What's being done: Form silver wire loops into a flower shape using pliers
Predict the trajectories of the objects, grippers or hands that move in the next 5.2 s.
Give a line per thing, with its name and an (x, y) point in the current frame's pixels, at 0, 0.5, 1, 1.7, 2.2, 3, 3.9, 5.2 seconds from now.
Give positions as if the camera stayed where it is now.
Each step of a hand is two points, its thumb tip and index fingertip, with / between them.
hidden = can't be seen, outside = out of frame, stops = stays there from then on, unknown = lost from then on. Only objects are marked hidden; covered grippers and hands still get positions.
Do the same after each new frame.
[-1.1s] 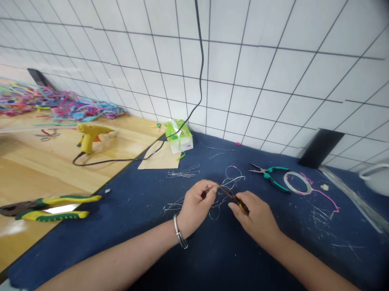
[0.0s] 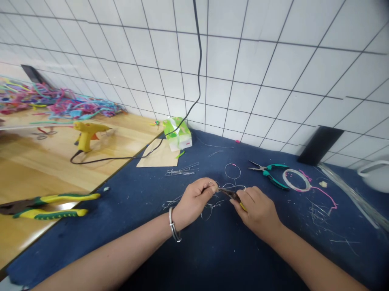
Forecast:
silver wire loop flower: (215, 199) (214, 199) (218, 199) (215, 202) (213, 212) (213, 194) (219, 197) (212, 224)
small yellow-handled needle-nose pliers: (236, 198) (236, 200) (238, 199) (237, 199) (235, 203) (247, 190) (239, 198) (237, 207)
left hand: (216, 186)/(218, 194) (216, 187)/(217, 193) (217, 188)/(218, 193) (218, 191)/(219, 197) (219, 198)/(217, 208) (212, 180)/(214, 186) (217, 186)/(217, 192) (222, 207)/(219, 216)
right hand: (237, 202)/(237, 198) (235, 203)/(236, 199) (235, 201)/(237, 198) (238, 203)/(238, 197) (242, 204)/(238, 200) (244, 192)/(245, 188) (238, 200)/(239, 199) (243, 206)/(240, 204)

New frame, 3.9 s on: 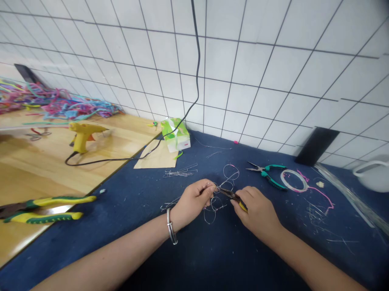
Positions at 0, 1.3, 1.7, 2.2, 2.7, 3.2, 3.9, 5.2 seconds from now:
silver wire loop flower: (217, 198) (211, 226) (209, 221) (215, 210) (216, 209) (218, 211) (223, 221) (232, 219)
small yellow-handled needle-nose pliers: (237, 199) (235, 207) (240, 202) (242, 192) stops
left hand: (215, 187)/(216, 193) (221, 209)/(217, 218) (220, 202)/(219, 211) (218, 194)/(219, 201) (219, 193)/(220, 199) (221, 198)/(223, 201) (228, 204)/(226, 211) (227, 212)/(231, 212)
right hand: (237, 201)/(237, 200) (242, 207)/(238, 205) (240, 201)/(240, 197) (242, 191)/(243, 199) (235, 211)/(237, 217) (241, 198)/(240, 202) (240, 205)/(237, 202) (263, 230)/(257, 222)

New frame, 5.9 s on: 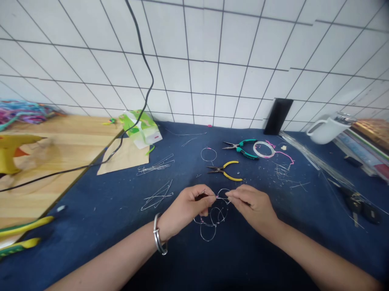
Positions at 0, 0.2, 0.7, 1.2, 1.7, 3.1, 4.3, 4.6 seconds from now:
silver wire loop flower: (213, 212) (212, 208) (212, 205) (221, 209) (222, 206) (218, 209) stops
left hand: (216, 198)/(215, 203) (214, 193)/(213, 199) (212, 189)/(211, 197) (219, 194)/(219, 199) (221, 196)/(220, 200) (217, 193)/(217, 201) (217, 198)/(217, 206) (219, 199)/(218, 206)
right hand: (233, 198)/(225, 196) (234, 198)/(227, 193) (235, 198)/(227, 195) (236, 188)/(236, 183) (235, 186)/(233, 188) (231, 201)/(226, 203) (230, 198)/(223, 191) (230, 199)/(223, 193)

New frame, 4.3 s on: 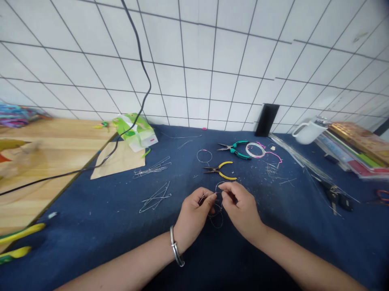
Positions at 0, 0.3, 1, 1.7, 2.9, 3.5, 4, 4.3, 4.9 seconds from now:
left hand: (215, 195)/(215, 202) (216, 195)/(216, 202) (216, 191)/(218, 193) (216, 194)/(218, 192) (218, 194)/(218, 190) (216, 192)/(215, 192) (214, 191)/(214, 192) (213, 191)/(213, 190) (213, 191)/(214, 188)
right hand: (227, 194)/(220, 188) (226, 195)/(220, 189) (229, 193)/(220, 190) (227, 193)/(223, 193) (229, 192)/(225, 195) (228, 195)/(224, 199) (227, 195)/(222, 197) (226, 196)/(223, 199) (225, 199)/(222, 201)

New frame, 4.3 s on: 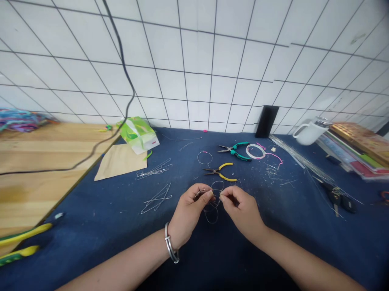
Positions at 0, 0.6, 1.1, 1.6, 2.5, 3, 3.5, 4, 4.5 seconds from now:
silver wire loop flower: (214, 201) (213, 205) (212, 205) (210, 204) (204, 191) (204, 189) (205, 190) stops
small yellow-handled needle-nose pliers: (220, 171) (220, 171) (220, 171) (220, 171) (232, 174) (230, 189) stops
left hand: (212, 192)/(213, 191) (213, 192)/(214, 190) (218, 196)/(218, 197) (214, 191)/(214, 193) (207, 188)/(206, 184) (207, 186)/(205, 184) (206, 189)/(206, 188) (206, 191)/(208, 190) (206, 192)/(207, 191)
right hand: (225, 197)/(223, 200) (224, 200)/(221, 202) (223, 200)/(221, 204) (225, 195)/(222, 202) (229, 179)/(232, 176) (229, 195)/(227, 189) (229, 196)/(228, 191) stops

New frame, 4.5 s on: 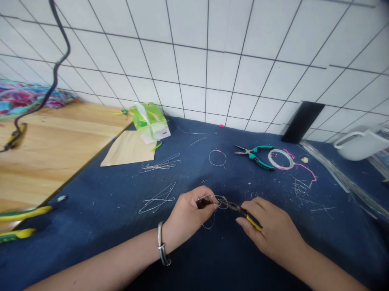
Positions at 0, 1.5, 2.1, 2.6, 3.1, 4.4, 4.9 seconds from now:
silver wire loop flower: (213, 205) (211, 206) (212, 205) (212, 205) (209, 213) (208, 206) (211, 208)
small yellow-handled needle-nose pliers: (246, 214) (245, 215) (245, 214) (244, 214) (244, 217) (247, 212) (253, 201)
left hand: (214, 206)/(216, 205) (216, 204)/(216, 203) (214, 204)/(216, 203) (215, 205)/(216, 203) (219, 216)/(217, 209) (213, 192)/(214, 201) (214, 194)/(217, 201)
right hand: (243, 220)/(242, 211) (243, 219)/(240, 211) (242, 218)/(241, 213) (243, 218)/(241, 212) (244, 222)/(242, 215) (245, 217)/(242, 206) (235, 207)/(234, 212)

